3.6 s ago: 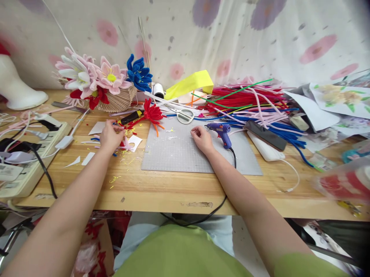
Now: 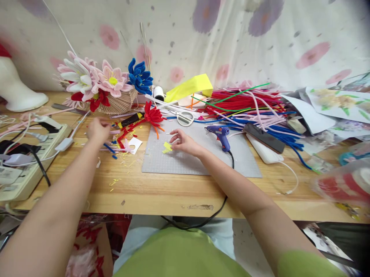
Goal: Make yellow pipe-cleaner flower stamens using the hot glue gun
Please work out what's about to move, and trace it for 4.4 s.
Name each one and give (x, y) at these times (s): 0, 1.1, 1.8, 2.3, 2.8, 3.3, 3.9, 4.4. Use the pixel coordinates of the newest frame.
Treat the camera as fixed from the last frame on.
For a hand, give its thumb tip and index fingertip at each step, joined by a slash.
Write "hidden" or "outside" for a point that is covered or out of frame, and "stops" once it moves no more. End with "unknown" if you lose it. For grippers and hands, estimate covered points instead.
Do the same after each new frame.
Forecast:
small yellow fabric piece: (168, 145) (176, 145) (176, 145) (176, 145) (172, 149) (174, 146) (170, 150) (170, 150)
yellow fabric scrap: hidden hidden hidden (106, 115) (166, 147) (162, 150) stops
left hand: (115, 127)/(110, 123) (105, 133)/(108, 126) (112, 124)/(113, 116) (105, 117)/(103, 110) (163, 147)/(167, 139) (156, 145)/(161, 128) (107, 126)/(104, 120) unknown
right hand: (171, 148)/(171, 135) (179, 148)/(180, 136) (179, 148)/(180, 136) (179, 148)/(180, 137) (176, 151)/(174, 140) (178, 148)/(176, 138) (176, 146)/(174, 137) (182, 142)/(181, 135)

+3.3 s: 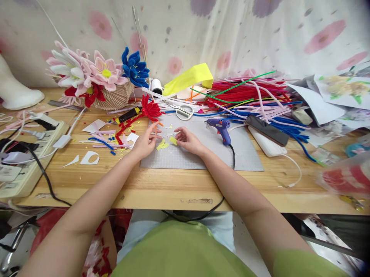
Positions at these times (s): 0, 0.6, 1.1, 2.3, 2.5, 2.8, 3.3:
left hand: (155, 140)/(159, 123) (104, 123)/(100, 116) unknown
right hand: (177, 143)/(174, 133) (175, 141)/(172, 132) (181, 136)/(179, 130) stops

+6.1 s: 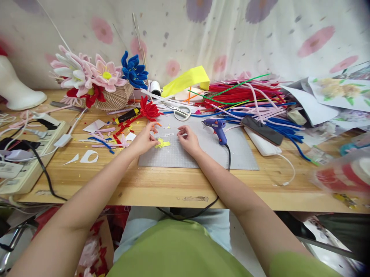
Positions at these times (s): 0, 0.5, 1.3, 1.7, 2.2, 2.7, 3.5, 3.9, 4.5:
small yellow fabric piece: (166, 144) (166, 144) (166, 144) (166, 144) (163, 144) (165, 145) (165, 140) (164, 137) (153, 132)
left hand: (159, 143)/(158, 124) (156, 142)/(160, 123) (152, 134)/(152, 120) (161, 144)/(165, 129) (155, 143)/(162, 127) (163, 144)/(167, 132) (168, 139)/(162, 128) (166, 137)/(157, 129) (157, 131)/(148, 128)
right hand: (180, 136)/(178, 130) (178, 138)/(175, 131) (170, 144)/(165, 136) (170, 143)/(165, 134) (171, 144)/(164, 135) (173, 145)/(166, 135) (170, 139)/(172, 129) (179, 130)/(179, 124) (183, 114)/(183, 111)

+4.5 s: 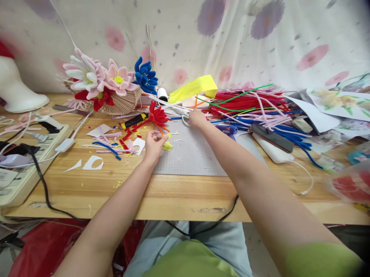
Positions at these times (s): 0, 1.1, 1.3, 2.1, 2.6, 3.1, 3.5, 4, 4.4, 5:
white-handled scissors: (184, 116) (169, 143) (165, 144) (165, 130) (168, 130) (172, 130) (179, 139) (171, 140) (168, 139) (167, 130)
small trimmed yellow strip: hidden hidden hidden hidden hidden (160, 141) (153, 136) (149, 137) (145, 138) (131, 137)
small yellow fabric piece: (168, 135) (146, 137) (142, 139) hidden hidden hidden hidden hidden hidden hidden
left hand: (168, 136)/(158, 133) (146, 137)/(143, 136) (143, 139)/(138, 137) (162, 146)/(151, 135) (165, 146)/(154, 134) (159, 140)/(148, 136) (151, 138)/(149, 136) (147, 139)/(145, 137) (143, 139)/(142, 137) (130, 136)/(120, 135)
right hand: (191, 120)/(190, 116) (163, 149)/(172, 153) (158, 151)/(169, 154) (160, 146)/(165, 140) (165, 144)/(168, 138) (161, 141)/(169, 137) (174, 146)/(180, 149) (166, 146)/(174, 149) (163, 146)/(171, 148) (163, 137)/(171, 139)

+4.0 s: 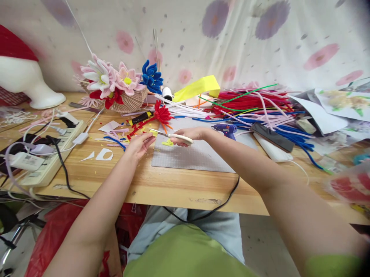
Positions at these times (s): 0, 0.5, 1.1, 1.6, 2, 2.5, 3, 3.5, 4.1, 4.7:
white-handled scissors: (173, 136) (170, 136) (170, 127) (178, 121) (183, 118) (187, 120) stops
small trimmed yellow strip: (153, 133) (150, 134) (137, 133) (158, 126) (177, 131) (186, 133) (187, 138) (194, 135) stops
left hand: (151, 135)/(150, 133) (148, 135)/(147, 133) (136, 132)/(128, 131) (158, 127)/(147, 124) (177, 133)/(171, 124) (184, 134)/(178, 124) (186, 139)/(179, 127) (173, 145)/(170, 124) (163, 126)/(161, 125) (161, 127)/(156, 120)
right hand: (168, 142)/(175, 145) (165, 141)/(173, 144) (165, 133)/(173, 135) unknown

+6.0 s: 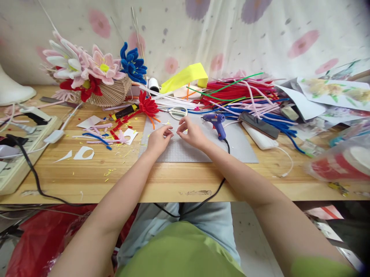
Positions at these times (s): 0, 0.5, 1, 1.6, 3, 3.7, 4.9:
blue hot glue gun: (216, 121) (216, 121) (208, 124) (197, 129) (195, 130) (200, 128) (217, 122)
left hand: (172, 135)/(174, 128) (172, 136)/(171, 130) (175, 139)/(173, 133) (172, 136)/(163, 124) stops
right hand: (179, 133)/(178, 125) (213, 138)/(218, 141) unknown

